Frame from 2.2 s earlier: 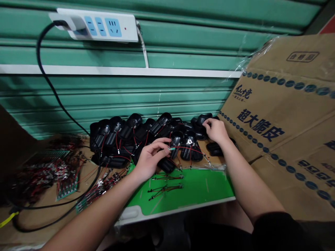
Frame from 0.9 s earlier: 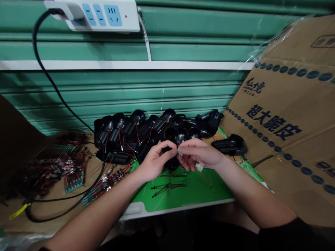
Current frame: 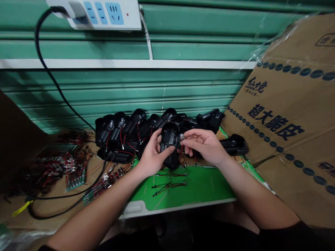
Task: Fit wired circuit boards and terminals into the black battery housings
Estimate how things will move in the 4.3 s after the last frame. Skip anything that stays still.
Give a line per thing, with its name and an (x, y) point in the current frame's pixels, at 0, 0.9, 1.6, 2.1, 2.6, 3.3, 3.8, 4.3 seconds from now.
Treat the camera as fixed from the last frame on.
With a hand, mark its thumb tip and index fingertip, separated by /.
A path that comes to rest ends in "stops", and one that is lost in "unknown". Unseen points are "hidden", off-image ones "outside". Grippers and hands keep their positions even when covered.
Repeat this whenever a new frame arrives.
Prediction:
small circuit board with red and black wires: (182, 141) (181, 141) (180, 145) (179, 145) (179, 146) (177, 148) (176, 153) (177, 146)
left hand: (177, 147)/(166, 130) (180, 150)/(170, 135) (180, 152)/(171, 132) (180, 153)/(172, 133) (181, 154)/(171, 133) (179, 149)/(172, 137) (178, 150)/(169, 134) (176, 146)/(168, 133)
right hand: (182, 142)/(181, 137) (179, 147)/(181, 142) (176, 146)/(179, 142) (175, 145)/(181, 143) (175, 144)/(180, 145) (174, 147)/(178, 146) (176, 157)/(184, 160) (178, 152)/(182, 151)

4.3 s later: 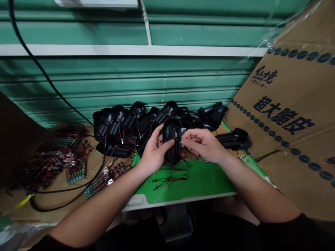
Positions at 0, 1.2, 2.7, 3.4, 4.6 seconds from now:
left hand: (176, 140)/(168, 127) (174, 148)/(173, 125) (182, 150)/(172, 130) (185, 152)/(171, 135) (183, 150)/(175, 131)
right hand: (179, 147)/(183, 146) (172, 156)/(175, 153) (175, 142)/(177, 143) stops

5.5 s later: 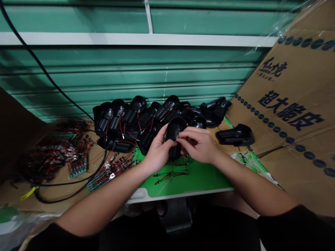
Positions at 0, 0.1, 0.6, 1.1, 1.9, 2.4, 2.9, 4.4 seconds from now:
black battery housing: (176, 137) (176, 137) (176, 137) (174, 136) (175, 137) (174, 136) (177, 139) (170, 146)
left hand: (178, 142)/(175, 124) (178, 142)/(175, 123) (180, 142)/(175, 124) (174, 137)/(172, 124) (176, 138)/(175, 126) (172, 137)/(173, 127) unknown
right hand: (179, 139)/(177, 140) (179, 139)/(177, 140) (180, 141)/(177, 141) (174, 139)/(178, 140) (172, 142)/(179, 148) (172, 145)/(181, 147) (173, 143)/(182, 147) (219, 114)/(221, 113)

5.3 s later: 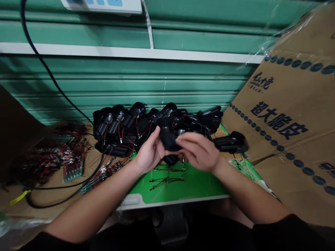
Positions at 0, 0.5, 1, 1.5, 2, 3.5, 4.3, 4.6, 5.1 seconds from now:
black battery housing: (169, 135) (158, 136) (156, 133) (162, 134) (162, 135) (158, 137) (164, 142) (176, 157) (167, 145)
small circuit board with red and black wires: (169, 170) (169, 170) (179, 159) (177, 139) (173, 139) (170, 140) (184, 133) (188, 125) (186, 132)
left hand: (164, 127)/(175, 135) (164, 133)/(163, 133) (162, 130)/(161, 129) (178, 143)/(170, 139) (176, 142)/(167, 141) (169, 141)/(163, 136) (177, 154)/(171, 147) (173, 170)/(178, 161) (178, 152)/(172, 147)
right hand: (183, 147)/(179, 140) (183, 171)/(184, 171) (182, 162)/(181, 160) (177, 139)/(175, 135) (172, 141)/(172, 141) (171, 143)/(177, 147) (184, 130)/(185, 132) (188, 126)/(187, 125) (187, 130)/(186, 126)

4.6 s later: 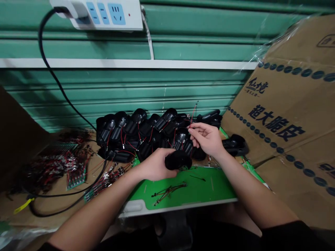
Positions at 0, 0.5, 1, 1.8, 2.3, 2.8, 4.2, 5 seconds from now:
black battery housing: (178, 161) (168, 149) (168, 145) (173, 148) (173, 148) (174, 148) stops
small circuit board with red and black wires: (189, 129) (187, 136) (182, 140) (179, 144) stops
left hand: (176, 174)/(180, 165) (180, 156)/(174, 151) (175, 142)/(170, 137) (179, 149)/(179, 141) (179, 149)/(178, 142) (179, 149)/(178, 139) (181, 150)/(177, 143) (183, 155)/(178, 141)
right hand: (188, 131)/(188, 129) (188, 134)/(186, 131) (183, 142)/(179, 138) (179, 142)/(176, 140) (178, 143)/(175, 140) (176, 144)/(178, 147) (177, 153)/(178, 150) (178, 144)/(178, 146)

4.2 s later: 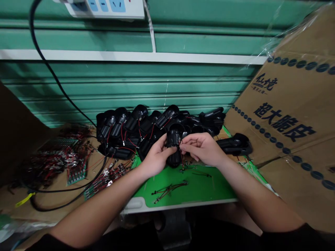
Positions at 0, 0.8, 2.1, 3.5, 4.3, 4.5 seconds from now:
left hand: (183, 148)/(178, 141) (185, 154)/(180, 139) (186, 156)/(181, 140) (182, 150)/(178, 140) (179, 148)/(176, 136) (177, 145)/(176, 135)
right hand: (178, 152)/(179, 148) (180, 142)/(179, 145) (181, 143)/(181, 146) (180, 148)/(178, 148) (177, 146)/(180, 150) (177, 147)/(182, 153)

